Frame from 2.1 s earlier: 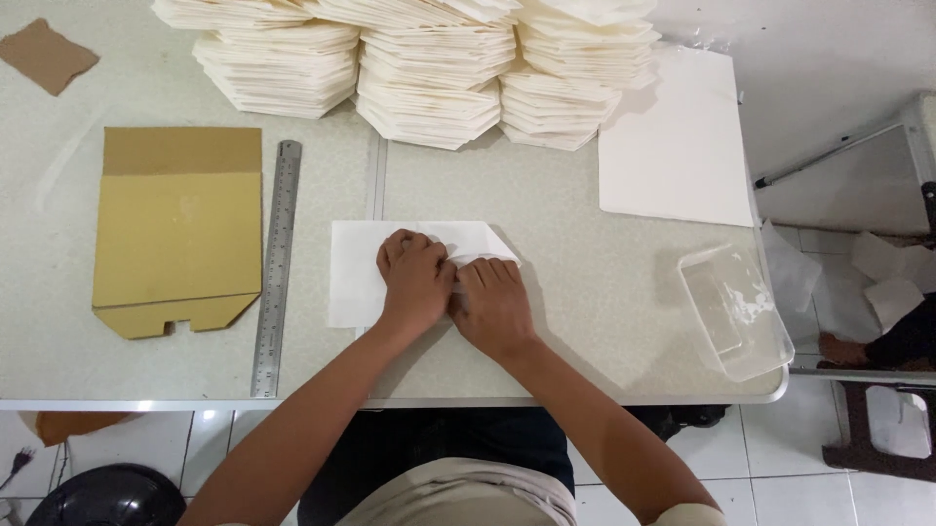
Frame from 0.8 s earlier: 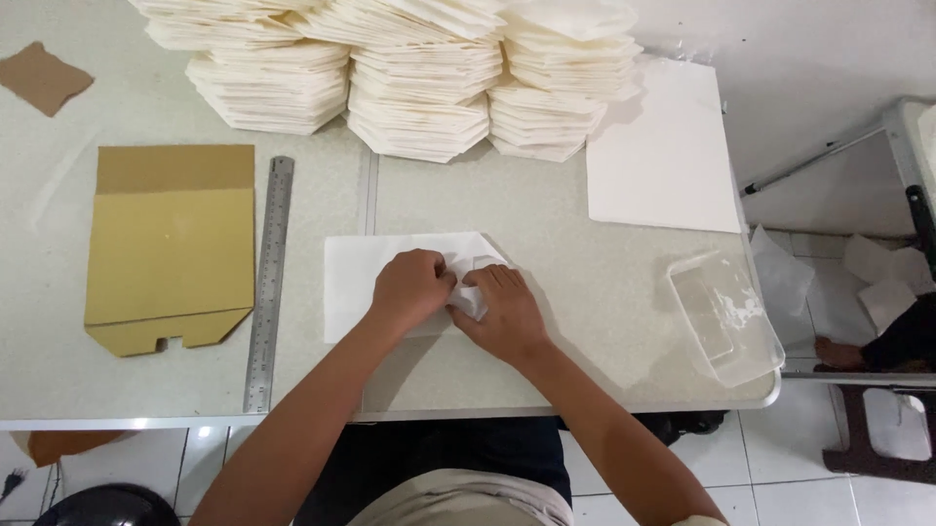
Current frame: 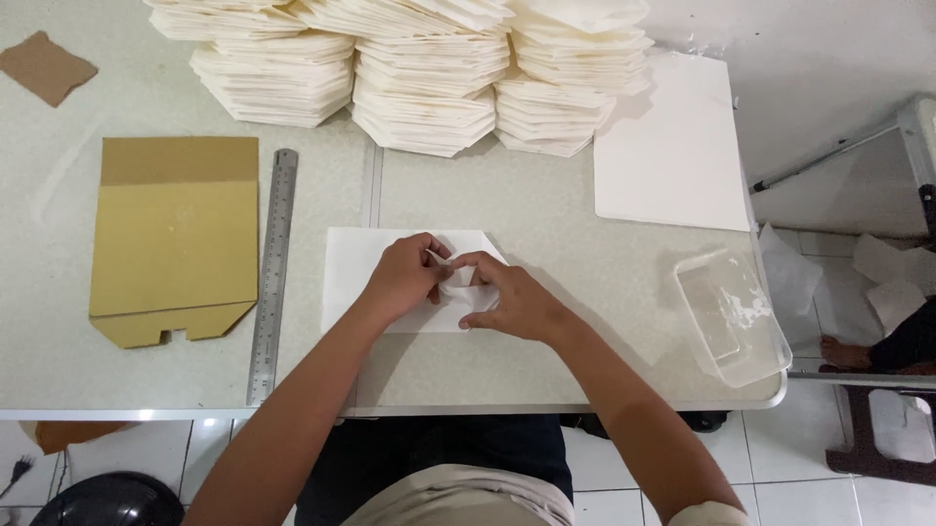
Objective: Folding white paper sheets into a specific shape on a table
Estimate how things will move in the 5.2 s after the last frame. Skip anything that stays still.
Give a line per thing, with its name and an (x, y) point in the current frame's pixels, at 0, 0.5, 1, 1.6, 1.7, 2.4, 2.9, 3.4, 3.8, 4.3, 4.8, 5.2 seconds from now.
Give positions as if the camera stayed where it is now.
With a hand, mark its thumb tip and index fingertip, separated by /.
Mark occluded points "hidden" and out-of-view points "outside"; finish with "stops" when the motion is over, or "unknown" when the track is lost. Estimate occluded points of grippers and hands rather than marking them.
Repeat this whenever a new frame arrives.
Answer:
left hand: (448, 270)/(447, 259) (444, 268)/(445, 258) (439, 268)/(443, 258) (439, 270)/(442, 261) (437, 270)/(442, 261) (433, 273)/(439, 265) (435, 271)/(439, 266) (426, 284)/(444, 287) (436, 286)/(441, 288) (450, 308)/(449, 295) (450, 302)/(448, 304) (452, 296)/(445, 303)
right hand: (461, 326)/(455, 269) (464, 322)/(431, 238) (468, 311)/(441, 240) (512, 254)/(505, 224) (503, 260)/(497, 235) (516, 287)/(508, 261) (519, 286)/(512, 261) stops

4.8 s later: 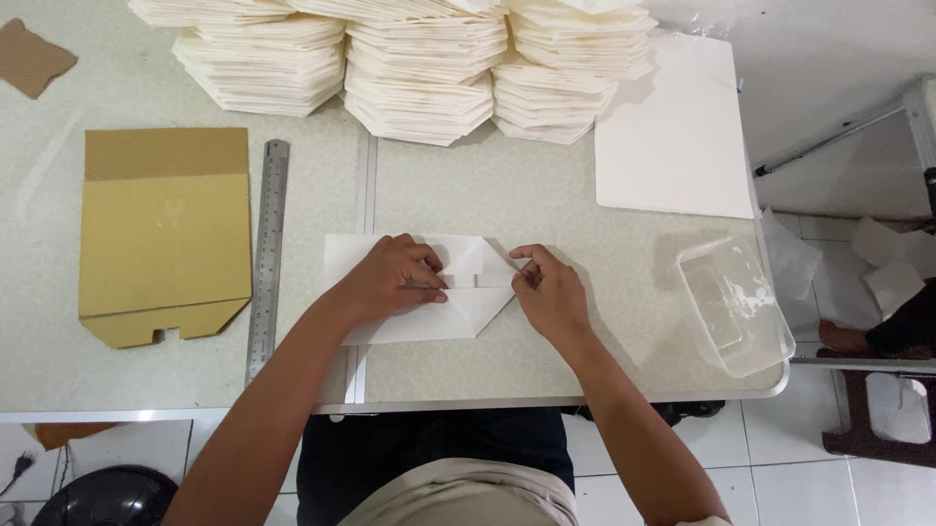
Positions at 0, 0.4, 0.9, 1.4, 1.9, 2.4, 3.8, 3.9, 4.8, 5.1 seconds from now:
white folded paper bag: (418, 288) (418, 287) (416, 287) (417, 288) (429, 284) stops
left hand: (449, 296)/(446, 297) (450, 290)/(444, 296) (405, 276)/(433, 280) (435, 287)/(457, 273) (450, 298)/(460, 293) (446, 309)/(480, 287) (452, 322)/(494, 287) stops
right hand: (521, 280)/(511, 261) (521, 279)/(511, 260) (519, 281)/(510, 261) (466, 299)/(469, 295) (511, 280)/(517, 262) (489, 266)/(499, 268) (530, 253)/(536, 224) (536, 245)/(540, 209) (524, 265)/(538, 263) (521, 271)/(534, 270)

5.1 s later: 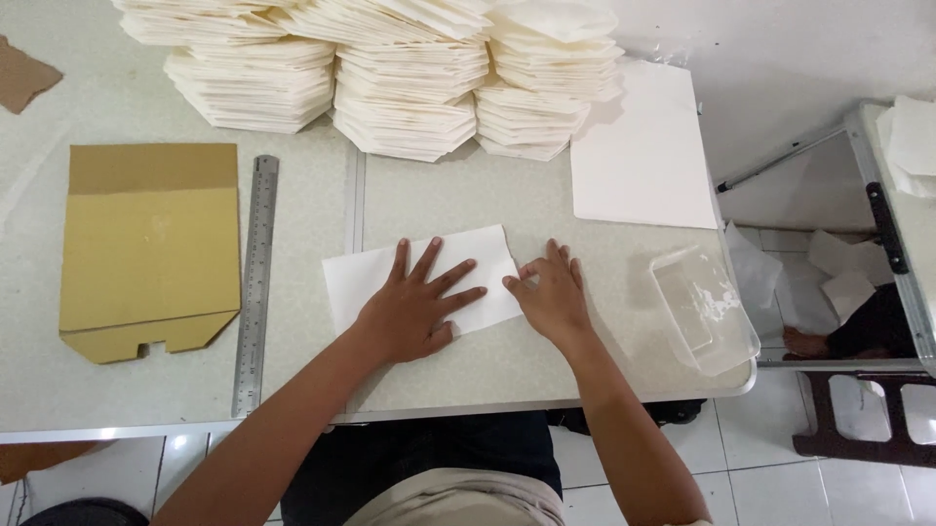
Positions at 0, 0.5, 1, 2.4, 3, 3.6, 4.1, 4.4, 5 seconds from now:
left hand: (443, 330)/(481, 292) (444, 326)/(474, 288) (448, 284)/(451, 286) (452, 281)/(442, 285) (454, 279)/(444, 279) (450, 279)/(442, 280) (445, 279)/(439, 279) stops
right hand: (507, 279)/(519, 279) (501, 264)/(504, 271) (461, 287)/(471, 294) (468, 296)/(477, 279) (486, 289)/(490, 272) (480, 298)/(487, 289) (482, 311)/(463, 286) (493, 306)/(466, 285) (483, 299)/(471, 274)

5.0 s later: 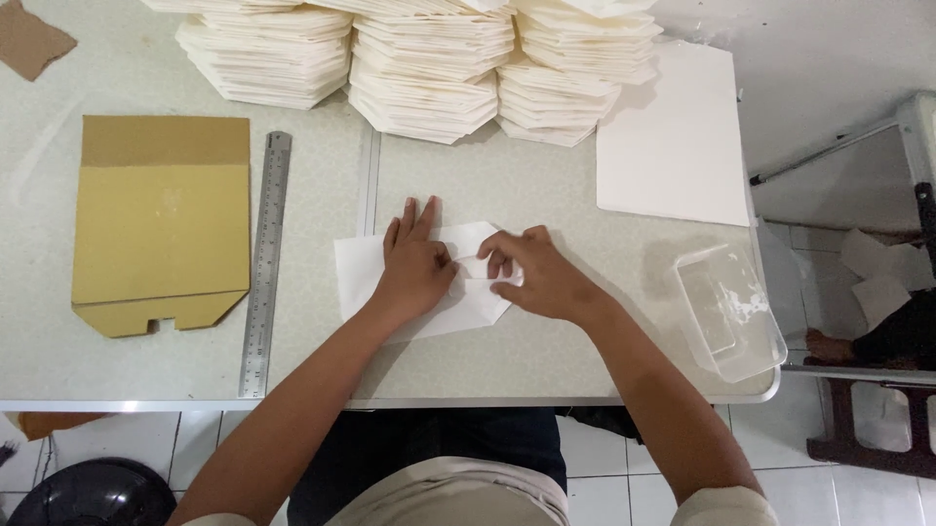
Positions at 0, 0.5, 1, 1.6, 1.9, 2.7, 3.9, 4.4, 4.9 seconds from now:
left hand: (454, 267)/(450, 268) (453, 270)/(449, 270) (452, 272)/(449, 275) (454, 269)/(449, 271) (454, 274)/(447, 276) (444, 289)/(449, 282) (457, 286)/(446, 280) (452, 283)/(447, 276) (454, 283)/(472, 258)
right hand: (495, 290)/(483, 263) (471, 281)/(469, 233) (480, 282)/(476, 234) (461, 299)/(466, 247) (463, 296)/(466, 247) (464, 289)/(466, 246) (465, 288)/(464, 246) (473, 285)/(468, 247) (489, 292)/(480, 252)

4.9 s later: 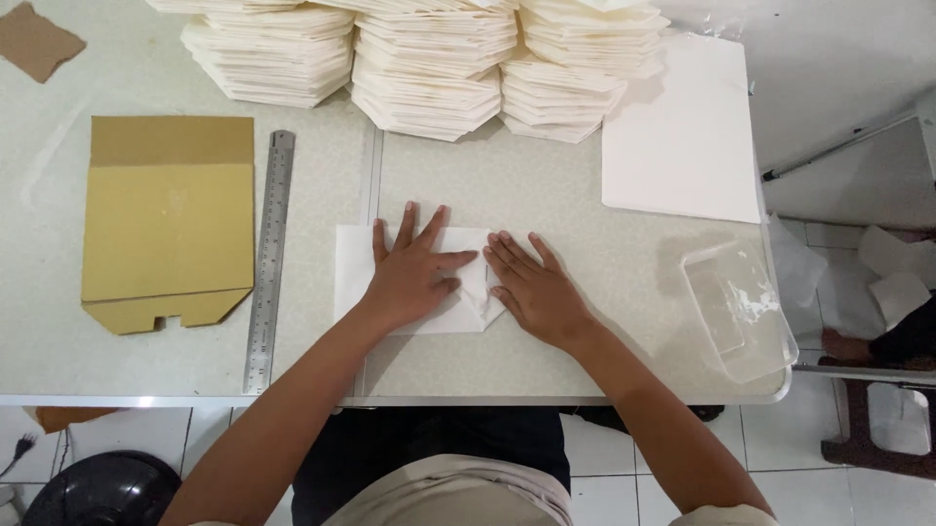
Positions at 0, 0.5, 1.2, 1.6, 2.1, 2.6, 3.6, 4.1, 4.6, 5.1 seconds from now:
white folded paper bag: (427, 279) (426, 281) (427, 281) (430, 271) (443, 277) (445, 277) (446, 268) stops
left hand: (456, 282)/(474, 257) (462, 281)/(470, 248) (458, 279)/(470, 256) (460, 286)/(462, 248) (452, 304)/(428, 308) (443, 296)/(439, 305) (438, 297)/(431, 294) (432, 288)/(422, 295) (430, 284)/(425, 286) (421, 294)/(413, 294)
right hand: (492, 291)/(482, 251) (518, 293)/(510, 257) (510, 278)/(494, 248) (485, 284)/(475, 261) (485, 316)/(489, 285) (483, 309)/(484, 304) (472, 295)/(472, 294) stops

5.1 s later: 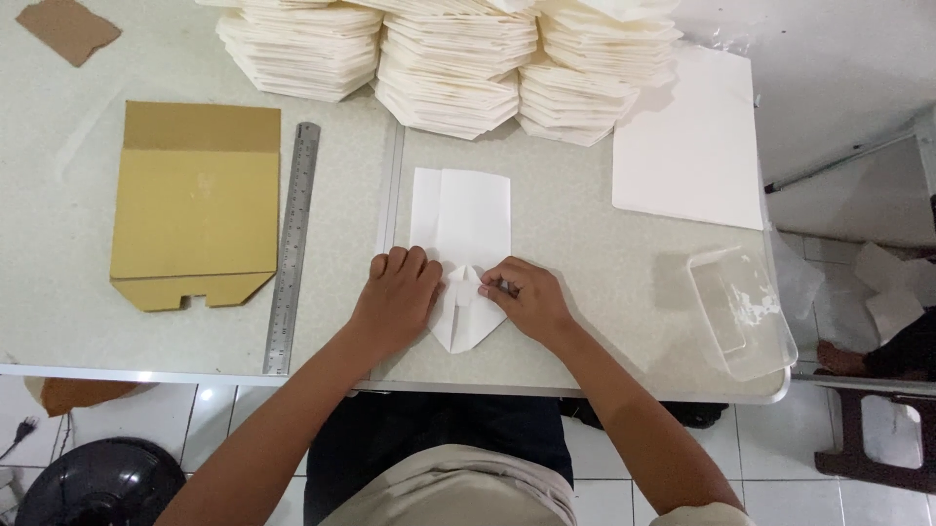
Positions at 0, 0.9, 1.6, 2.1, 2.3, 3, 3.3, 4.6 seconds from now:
white folded paper bag: (459, 259) (449, 262) (450, 261) (450, 260) (453, 258) (451, 263) (451, 264) (430, 271)
left hand: (437, 284)/(429, 285) (427, 294)/(421, 298) (430, 290)/(424, 290) (434, 290)/(424, 291) (440, 280)/(438, 274) (451, 303)/(444, 291) (451, 320)/(454, 304) (444, 349)/(461, 306)
right hand: (485, 287)/(483, 285) (483, 282)/(485, 284) (482, 281)/(481, 283) (463, 285)/(467, 283) (462, 285)/(467, 285) (473, 295)/(476, 299) (471, 308)/(474, 312) (491, 323)/(479, 305)

